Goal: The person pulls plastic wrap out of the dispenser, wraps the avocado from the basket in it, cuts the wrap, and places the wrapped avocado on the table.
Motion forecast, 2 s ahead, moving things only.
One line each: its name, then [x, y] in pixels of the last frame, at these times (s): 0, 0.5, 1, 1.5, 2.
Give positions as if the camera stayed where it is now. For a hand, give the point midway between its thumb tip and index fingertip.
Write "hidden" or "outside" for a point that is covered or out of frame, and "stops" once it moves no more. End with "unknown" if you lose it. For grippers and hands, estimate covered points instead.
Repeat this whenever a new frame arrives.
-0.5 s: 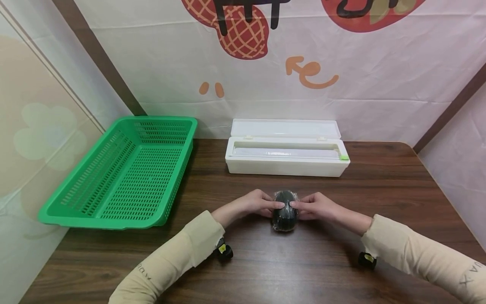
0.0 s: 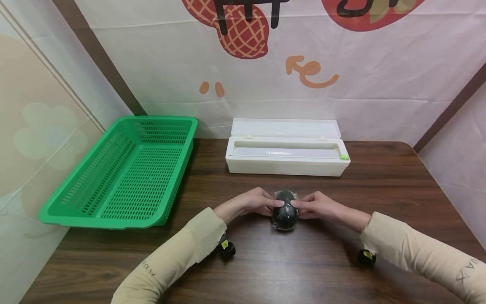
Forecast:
left hand: [270, 207] [271, 207] [269, 200] [263, 196] unknown
right hand: [282, 205] [283, 204] [286, 198] [290, 197] unknown

